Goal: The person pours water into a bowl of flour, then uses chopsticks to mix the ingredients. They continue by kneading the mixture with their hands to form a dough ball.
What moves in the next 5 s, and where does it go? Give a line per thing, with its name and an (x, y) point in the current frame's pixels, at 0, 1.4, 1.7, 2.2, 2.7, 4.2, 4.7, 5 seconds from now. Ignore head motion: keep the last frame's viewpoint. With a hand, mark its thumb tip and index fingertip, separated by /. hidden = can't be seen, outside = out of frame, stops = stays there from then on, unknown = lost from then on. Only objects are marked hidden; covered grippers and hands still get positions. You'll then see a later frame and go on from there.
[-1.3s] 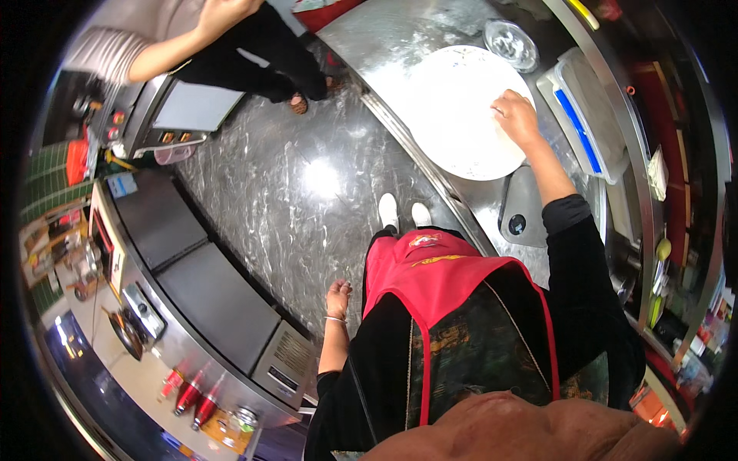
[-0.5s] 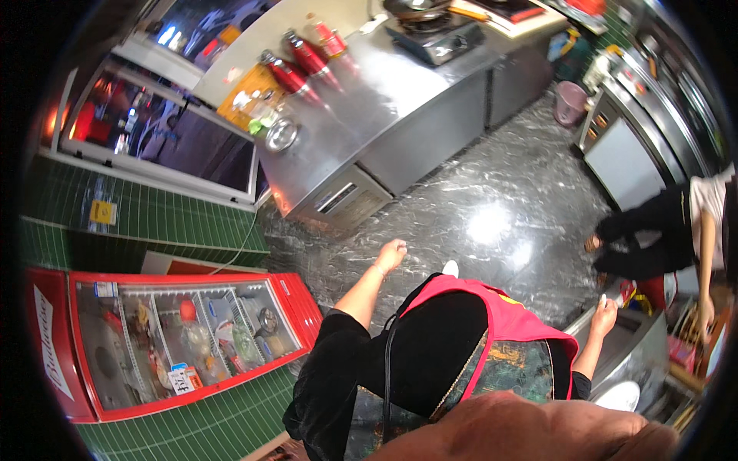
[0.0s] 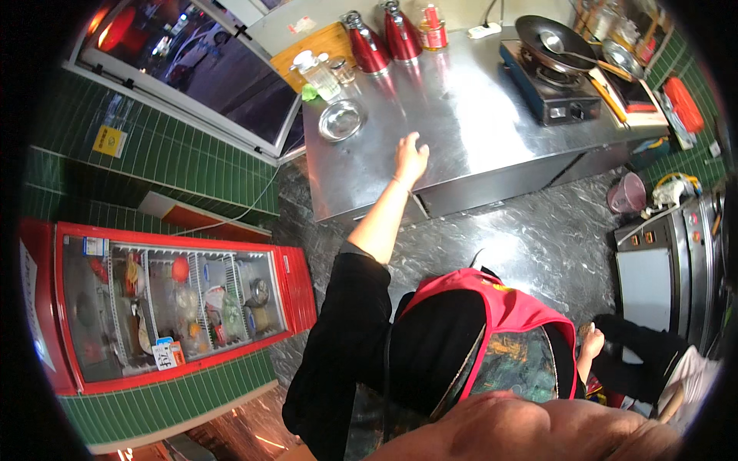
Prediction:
clear ribbed water pitcher: (322, 80) (313, 74) (302, 59) (435, 134) (514, 406) outside outside (554, 456)
round white pitcher lid: (304, 60) (303, 61) (295, 46) (434, 120) (524, 404) outside hidden hidden
left hand: (425, 147)/(415, 133) (300, 76)/(302, 81) (288, 64)/(289, 70) (411, 115)/(412, 119) (531, 354)/(522, 346) outside (565, 437)/(558, 439) (571, 428)/(560, 427)
right hand: (591, 325)/(590, 332) (501, 226)/(505, 221) (498, 233)/(504, 230) (505, 206)/(514, 188) (531, 388)/(537, 389) outside outside outside

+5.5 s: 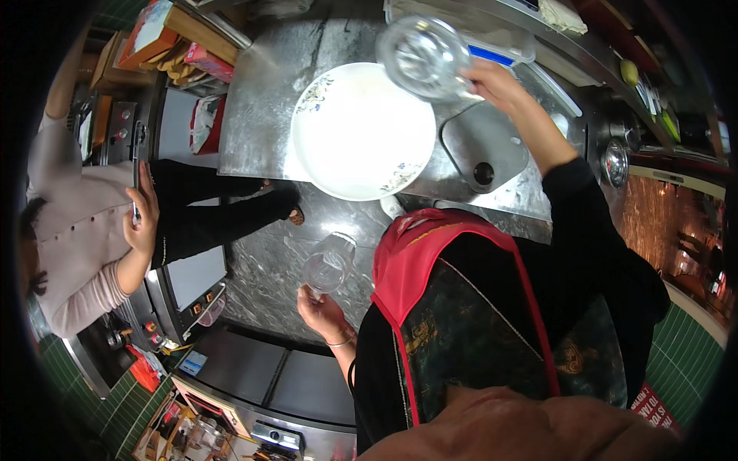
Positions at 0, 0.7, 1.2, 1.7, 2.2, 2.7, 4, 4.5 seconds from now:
clear ribbed water pitcher: (329, 264) (408, 253) (434, 245) (438, 240) (457, 215) (473, 196) (474, 174) (470, 175)
shallow stainless steel bowl: (423, 58) (491, 128) stops
left hand: (299, 289)/(317, 288) (370, 282)/(381, 283) (397, 271)/(405, 281) (404, 262)/(411, 276) (435, 230)/(435, 243) (450, 203)/(448, 219) (465, 164)/(458, 181) (466, 157)/(457, 174)
right hand: (461, 71)/(460, 73) (521, 145)/(516, 155) (495, 196)/(488, 186) (506, 190)/(504, 180) (529, 187)/(528, 176) (521, 163)/(519, 155) (525, 181)/(528, 169) (524, 180)/(527, 169)

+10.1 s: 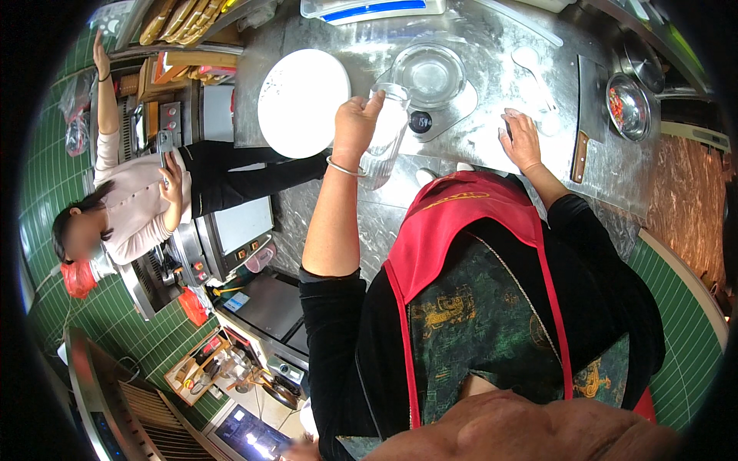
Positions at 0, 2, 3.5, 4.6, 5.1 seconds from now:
clear ribbed water pitcher: (385, 135) (384, 124) (355, 205) (357, 223) (342, 239)
left hand: (384, 94)/(370, 117) (379, 86)/(367, 111) (316, 223)/(339, 223) (319, 245)/(344, 238) (309, 266)/(330, 270)

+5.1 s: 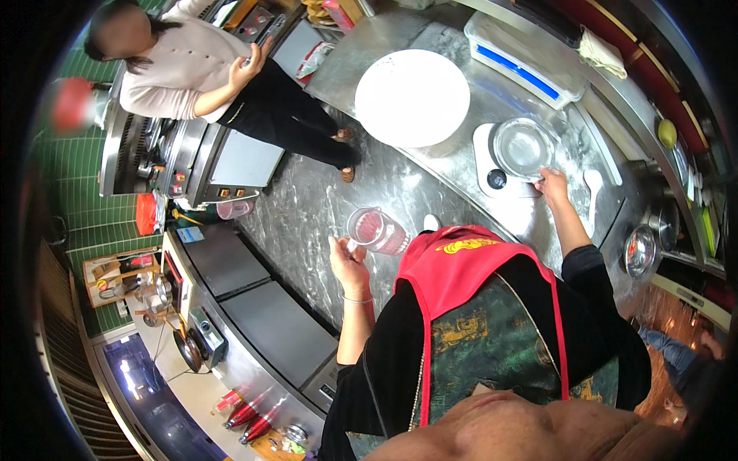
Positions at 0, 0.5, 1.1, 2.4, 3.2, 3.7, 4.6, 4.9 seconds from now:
clear ribbed water pitcher: (377, 230) (328, 152) (347, 51) (377, 18) stops
shallow stainless steel bowl: (524, 149) (525, 135) (496, 125) (424, 115) (390, 122) (388, 123) (388, 132) (395, 125)
left hand: (327, 238)/(345, 254) (300, 161)/(311, 174) (320, 42)/(326, 55) (394, 125)/(406, 120) (372, 144)/(376, 132) (370, 145)/(372, 133) (380, 157)/(383, 156) (383, 153)/(386, 156)
right hand: (541, 165)/(541, 169) (546, 158)/(544, 163) (511, 159)/(508, 165) (457, 141)/(457, 147) (721, 206)/(711, 207) unknown

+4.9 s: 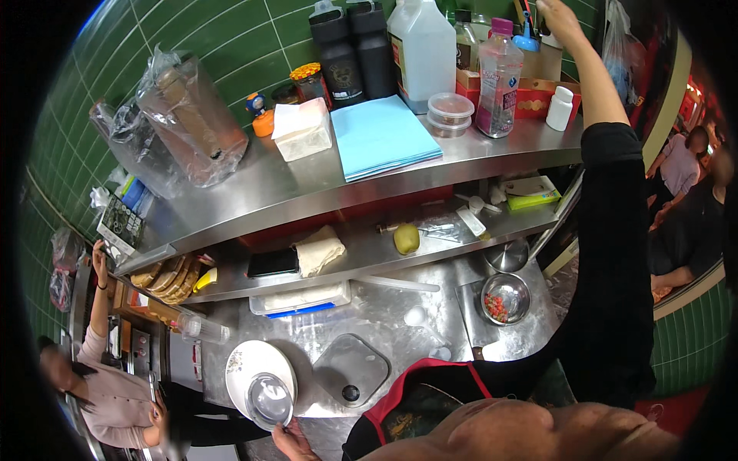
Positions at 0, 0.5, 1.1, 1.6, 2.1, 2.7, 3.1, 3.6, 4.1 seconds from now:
shallow stainless steel bowl: (269, 401) (269, 393) (265, 396) (251, 408) (252, 414) (255, 421) (255, 420) (252, 418) (237, 397)
pair of black chopsticks: (539, 16) (497, 131) (395, 321) (318, 351) (313, 358) (296, 362) (294, 364) (287, 361) (286, 360)
left hand: (277, 423)/(281, 423) (277, 417)/(276, 410) (272, 420)/(266, 410) (256, 427)/(250, 417) (257, 432)/(251, 423) (263, 440)/(254, 430) (263, 440)/(255, 429) (259, 437)/(251, 427) (241, 418)/(236, 408)

